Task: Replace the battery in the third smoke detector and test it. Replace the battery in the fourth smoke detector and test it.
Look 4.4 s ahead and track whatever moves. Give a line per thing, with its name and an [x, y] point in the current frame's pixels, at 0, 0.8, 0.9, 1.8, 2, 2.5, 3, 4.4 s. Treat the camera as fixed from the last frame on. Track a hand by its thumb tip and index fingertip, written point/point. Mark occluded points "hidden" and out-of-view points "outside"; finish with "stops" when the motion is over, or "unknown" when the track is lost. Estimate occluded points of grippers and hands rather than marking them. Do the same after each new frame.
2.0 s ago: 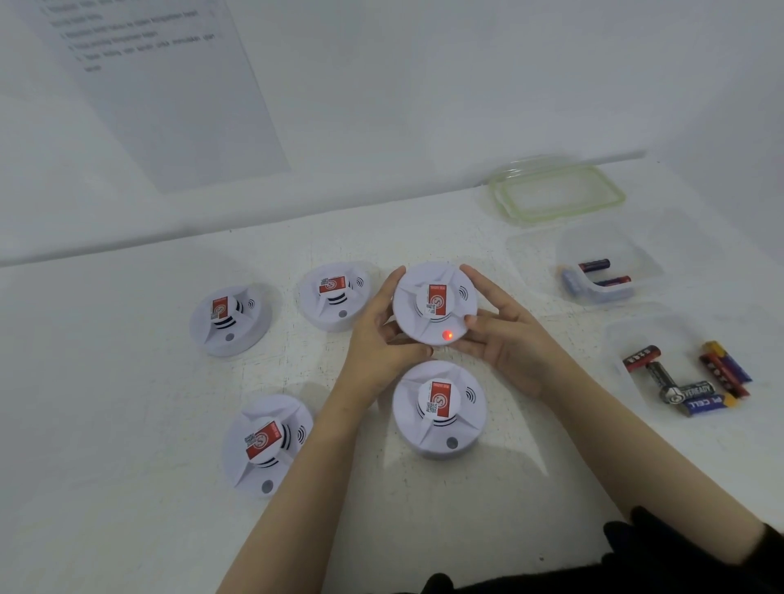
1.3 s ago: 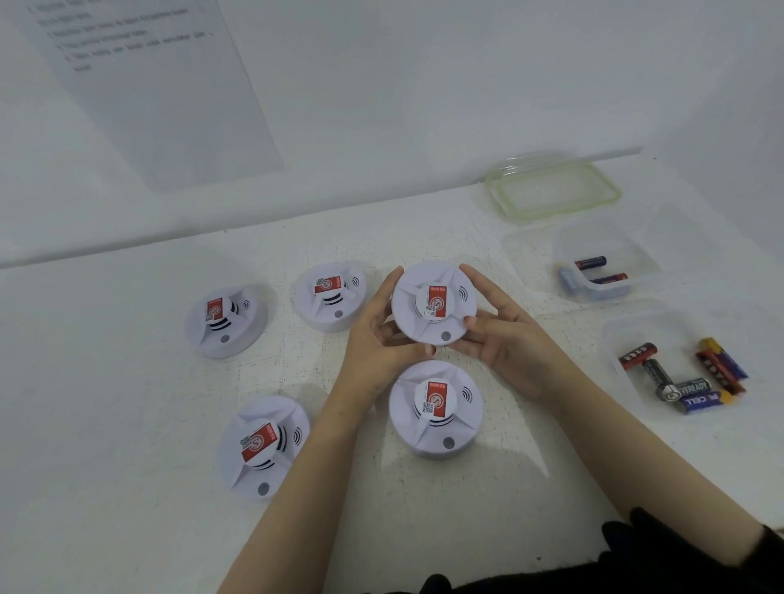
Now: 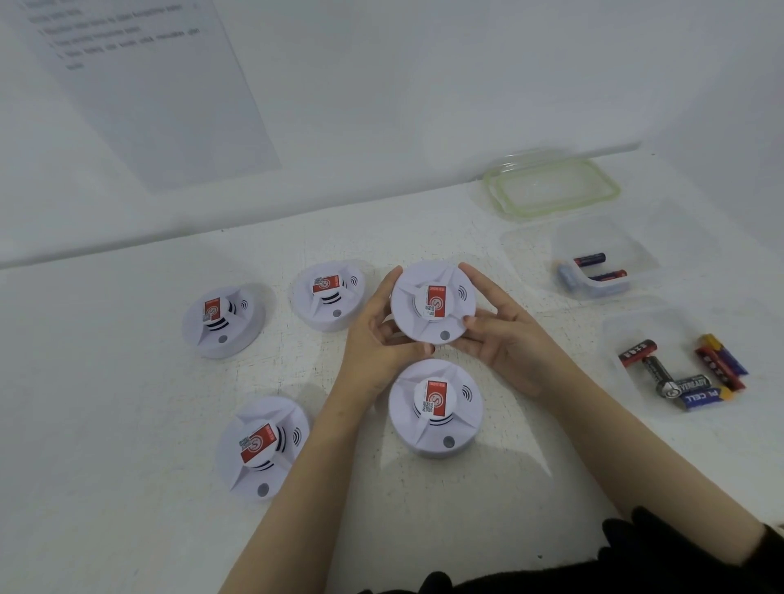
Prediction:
white round smoke detector: [432, 303] [433, 296] [438, 288] [459, 274] stops
white round smoke detector: [327, 295] [327, 295] [327, 295] [327, 295] [322, 296] [303, 251] [300, 267] [290, 291]
white plastic mounting plate: hidden hidden hidden hidden hidden hidden [341, 258] [325, 280]
left hand: [438, 350]/[407, 273] [440, 342]/[404, 287] [440, 330]/[406, 281] [356, 315]/[330, 262] [333, 336]/[293, 270] [325, 283]/[284, 231] [358, 314]/[312, 200] [346, 343]/[313, 243]
right hand: [463, 321]/[454, 269] [461, 307]/[458, 274] [469, 293]/[464, 261] [381, 287]/[382, 239] [356, 319]/[359, 256] [328, 275]/[344, 221] [333, 294]/[329, 203] [351, 320]/[303, 249]

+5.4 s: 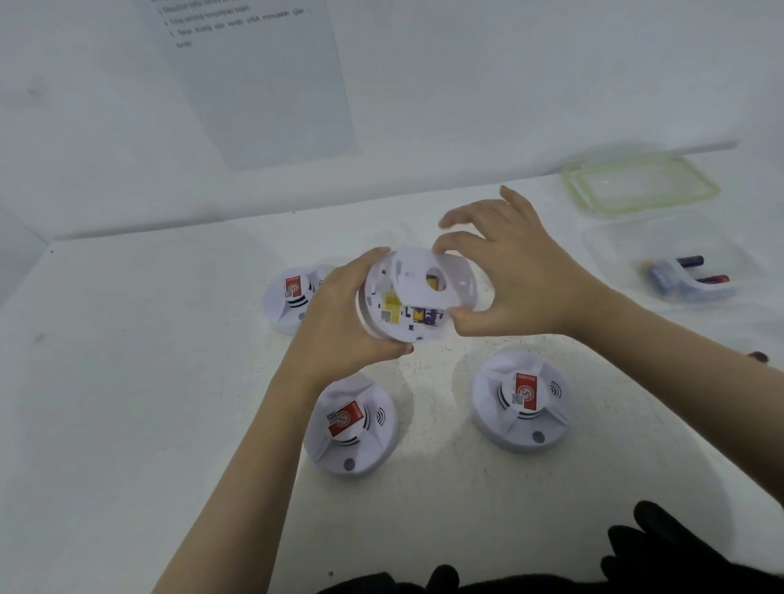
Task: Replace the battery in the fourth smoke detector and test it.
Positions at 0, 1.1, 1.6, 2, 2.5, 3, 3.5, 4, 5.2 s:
white round smoke detector: [410, 295] [478, 263] [609, 262] [687, 249] [783, 271] outside outside outside [738, 244]
white plastic mounting plate: [435, 280] [470, 329] stops
blue and yellow AA battery: hidden [499, 258] [619, 259] [692, 244] outside outside [780, 373] stops
blue and yellow AA battery: [423, 316] [496, 261] [633, 260] [714, 246] outside outside outside outside outside
left hand: [412, 344]/[397, 261] [507, 322]/[447, 226] [622, 321]/[577, 209] [687, 305]/[655, 195] outside/[745, 218] outside/[757, 226] outside outside [755, 299]/[710, 201]
right hand: [452, 317]/[441, 261] [520, 263]/[505, 234] [633, 265]/[654, 233] [713, 260]/[728, 195] outside outside outside outside outside

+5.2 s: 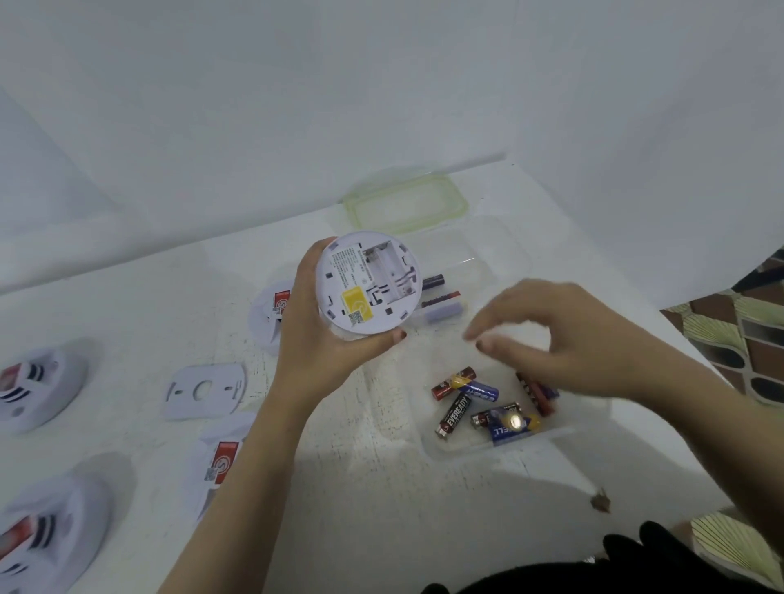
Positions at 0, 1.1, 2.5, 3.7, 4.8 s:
white round smoke detector: [368, 283] [367, 260] [397, 263] [363, 264] [132, 373]
dark blue and red AA battery: [430, 283] [429, 222] [425, 250] [387, 246] [132, 356]
dark blue and red AA battery: [440, 299] [440, 299] [440, 299] [422, 250] [145, 352]
left hand: [407, 330]/[352, 241] [402, 303]/[345, 226] [436, 317]/[375, 207] [404, 304]/[342, 221] [189, 443]/[97, 302]
right hand: [475, 338]/[461, 343] [433, 227]/[428, 203] [434, 231]/[411, 207] [425, 244]/[428, 242] [156, 386]/[148, 268]

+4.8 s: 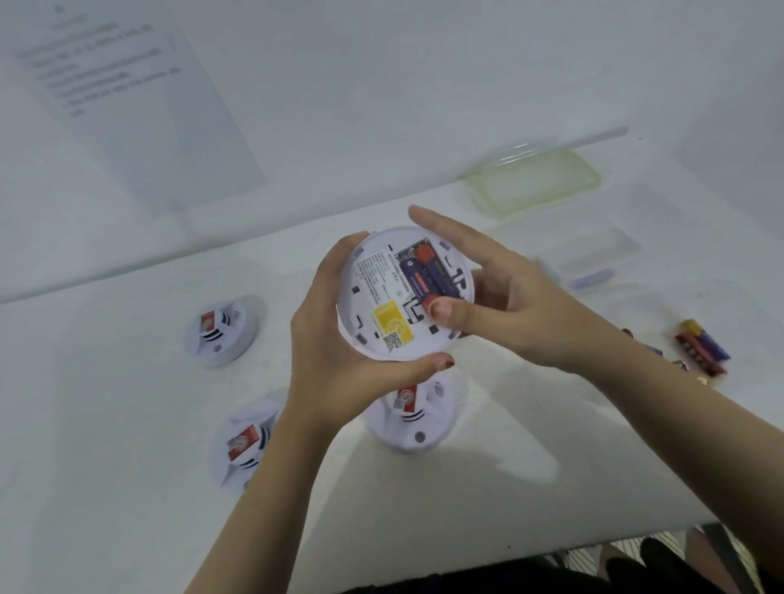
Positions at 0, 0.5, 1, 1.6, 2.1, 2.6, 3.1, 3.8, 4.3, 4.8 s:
white round smoke detector: [405, 294] [293, 352] [229, 383] [212, 370] [210, 366] [212, 360] [195, 361] [187, 367] [190, 366] [188, 358]
white plastic mounting plate: [360, 341] [360, 341] [360, 341] [359, 340] [259, 344] [225, 357] [212, 353] [209, 358] [211, 357] [222, 350]
dark blue and red AA battery: [419, 277] [300, 335] [241, 373] [223, 361] hidden hidden hidden hidden hidden hidden
dark blue and red AA battery: [436, 272] [314, 330] [254, 369] [232, 358] hidden hidden hidden hidden hidden hidden
left hand: [449, 353]/[380, 236] [332, 420]/[273, 306] [270, 444]/[214, 340] [239, 427]/[193, 325] [236, 420]/[200, 316] [237, 415]/[199, 308] [210, 427]/[188, 303] [208, 433]/[174, 312] [213, 419]/[180, 314] [243, 412]/[155, 295]
right hand: [432, 303]/[414, 210] [313, 361]/[292, 282] [318, 330]/[323, 310] [342, 357]/[369, 321] [247, 381]/[244, 319] [221, 393]/[202, 325] [208, 392]/[181, 325] [175, 409]/[207, 314] [175, 406]/[216, 313] [160, 390]/[210, 266]

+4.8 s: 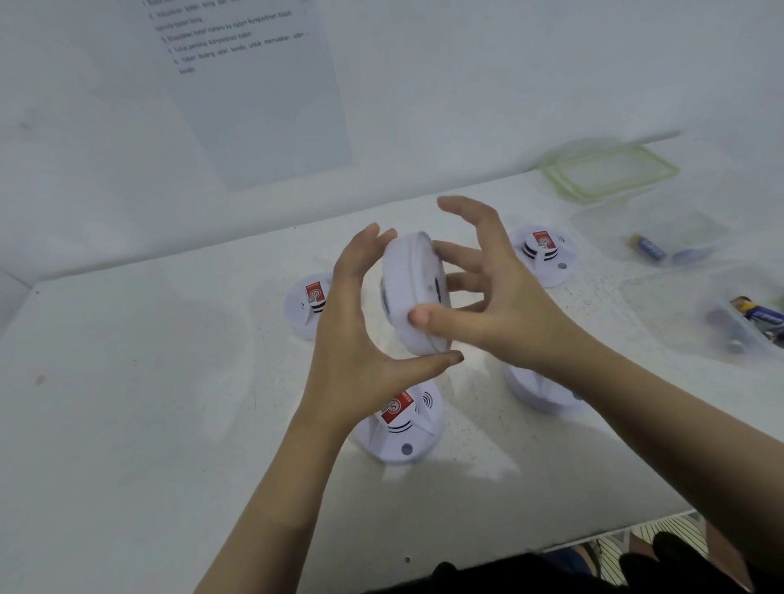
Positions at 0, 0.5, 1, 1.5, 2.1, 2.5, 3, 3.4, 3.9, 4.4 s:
white round smoke detector: [415, 294] [412, 291] [425, 301] [430, 306] [432, 308] [436, 308] [438, 309] [440, 311] [447, 318] [446, 330]
left hand: [463, 353]/[388, 227] [450, 333]/[391, 247] [454, 345]/[388, 259] [454, 350]/[392, 261] [454, 358]/[394, 265] [457, 356]/[397, 264] [460, 361]/[405, 265] [458, 366]/[411, 263] [450, 377]/[415, 269] [451, 394]/[430, 271]
right hand: [404, 322]/[432, 203] [446, 303]/[429, 227] [434, 347]/[434, 247] [442, 350]/[437, 249] [443, 352]/[440, 252] [445, 352]/[442, 252] [460, 336]/[447, 251] [471, 323]/[450, 254] [479, 326]/[455, 260] [479, 336]/[451, 272]

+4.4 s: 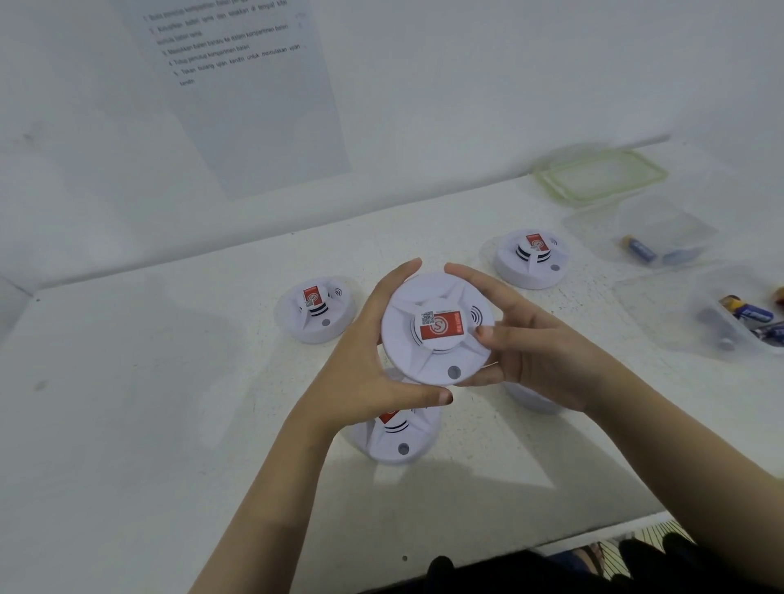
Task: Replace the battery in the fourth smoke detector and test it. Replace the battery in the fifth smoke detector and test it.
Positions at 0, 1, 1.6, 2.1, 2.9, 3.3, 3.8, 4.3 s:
white round smoke detector: [437, 328] [439, 326] [433, 321] [434, 306] [437, 290] [428, 296] stops
white round smoke detector: [315, 309] [315, 309] [315, 309] [315, 309] [315, 309] [315, 309] [313, 299] [333, 244]
left hand: [446, 393]/[424, 273] [451, 391]/[426, 280] [445, 389]/[412, 279] [433, 369]/[407, 266] [444, 323]/[415, 275] [382, 321]/[347, 268] [324, 325]/[278, 280] [352, 285]/[313, 236]
right hand: [472, 335]/[444, 274] [472, 333]/[450, 281] [469, 326]/[448, 280] [467, 315]/[451, 268] [466, 282]/[470, 278] [390, 283]/[379, 255] [353, 297]/[344, 266] [353, 225]/[331, 232]

